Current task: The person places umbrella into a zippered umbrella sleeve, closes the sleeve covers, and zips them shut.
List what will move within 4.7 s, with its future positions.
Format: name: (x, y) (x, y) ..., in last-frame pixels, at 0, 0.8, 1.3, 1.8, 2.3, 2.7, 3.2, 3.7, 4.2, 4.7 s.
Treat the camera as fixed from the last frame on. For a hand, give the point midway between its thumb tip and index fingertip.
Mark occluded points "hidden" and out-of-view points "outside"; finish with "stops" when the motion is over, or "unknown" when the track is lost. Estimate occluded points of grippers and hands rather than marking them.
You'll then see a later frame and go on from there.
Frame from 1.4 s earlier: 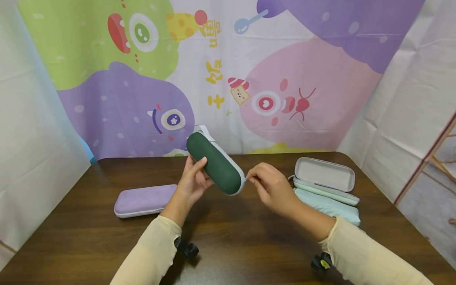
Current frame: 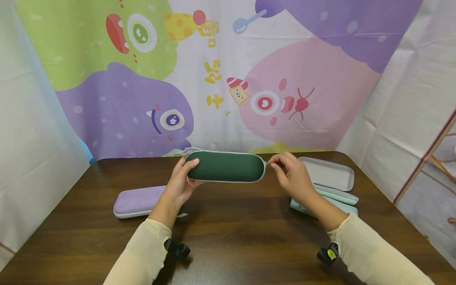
dark green zippered case: (225, 167) (224, 162) (226, 160) (232, 159) (240, 156) (245, 160) (244, 175) (242, 184) (240, 188) (236, 187)
left hand: (197, 156) (197, 155) (199, 155) (205, 156) (210, 157) (220, 164) (235, 181) (236, 182) (234, 179) (230, 172)
right hand: (266, 163) (262, 170) (261, 170) (257, 170) (267, 158) (272, 153) (265, 152) (258, 154) (252, 156) (249, 157)

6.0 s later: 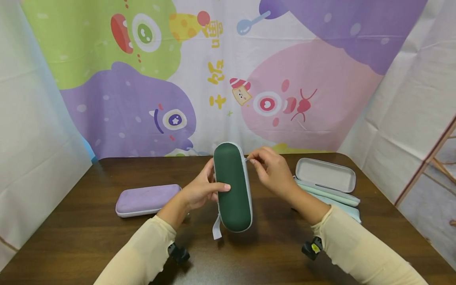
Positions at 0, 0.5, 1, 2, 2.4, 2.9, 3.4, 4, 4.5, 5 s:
dark green zippered case: (233, 187) (231, 185) (228, 179) (216, 167) (213, 164) (213, 165) (212, 165) (225, 165) (233, 168) (230, 168)
left hand: (227, 170) (224, 167) (220, 164) (206, 157) (202, 155) (202, 156) (200, 157) (199, 154) (203, 157) (201, 160)
right hand: (247, 159) (246, 163) (245, 169) (245, 175) (246, 174) (248, 176) (247, 180) (263, 166) (272, 161) (272, 163)

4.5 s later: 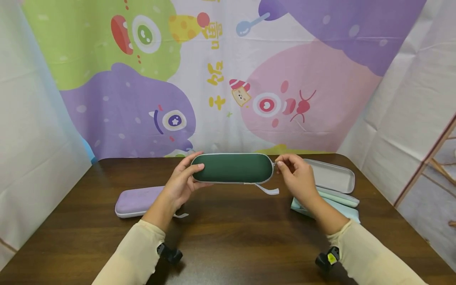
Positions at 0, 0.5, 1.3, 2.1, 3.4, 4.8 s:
dark green zippered case: (232, 169) (230, 169) (229, 163) (231, 163) (225, 175) (227, 187)
left hand: (202, 158) (200, 161) (200, 159) (202, 160) (201, 167) (208, 174)
right hand: (271, 161) (271, 163) (266, 170) (260, 173) (268, 176) (282, 186)

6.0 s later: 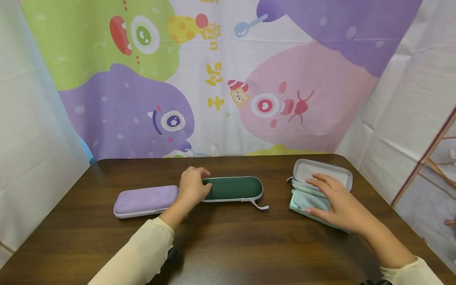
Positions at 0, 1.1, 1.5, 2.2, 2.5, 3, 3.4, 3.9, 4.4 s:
folded light blue umbrella: (323, 211) (323, 210) (323, 210) (324, 216) (326, 222) (326, 223) (325, 226) (322, 227) (320, 226)
left hand: (209, 178) (272, 180) (287, 177) (297, 185) (292, 191) (290, 187) (287, 178) (287, 171) (283, 169)
right hand: (299, 193) (309, 204) (308, 206) (308, 211) (310, 217) (311, 219) (310, 221) (307, 223) (305, 221)

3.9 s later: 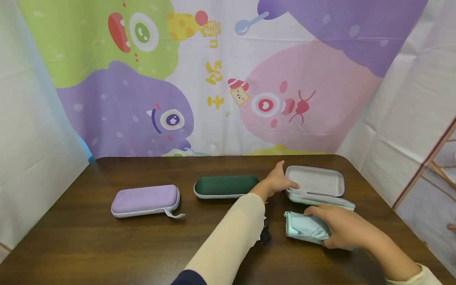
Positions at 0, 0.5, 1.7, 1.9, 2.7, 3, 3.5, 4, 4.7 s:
folded light blue umbrella: (321, 230) (320, 228) (332, 224) (333, 216) (322, 203) (319, 202) (319, 203) (318, 202) (318, 206)
right hand: (307, 225) (305, 223) (317, 220) (317, 213) (310, 198) (305, 198) (310, 198) (307, 200) (325, 193)

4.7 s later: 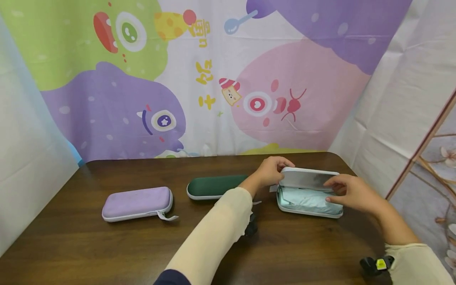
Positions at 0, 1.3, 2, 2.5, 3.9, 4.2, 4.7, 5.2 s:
pale mint zippered case: (310, 192) (310, 199) (311, 201) (312, 202) (318, 199) (317, 198) (305, 194) (292, 195)
left hand: (283, 171) (291, 187) (290, 196) (287, 192) (297, 182) (294, 179) (281, 173) (270, 170)
right hand: (317, 190) (331, 187) (329, 200) (327, 194) (337, 176) (341, 178) (338, 178) (312, 185)

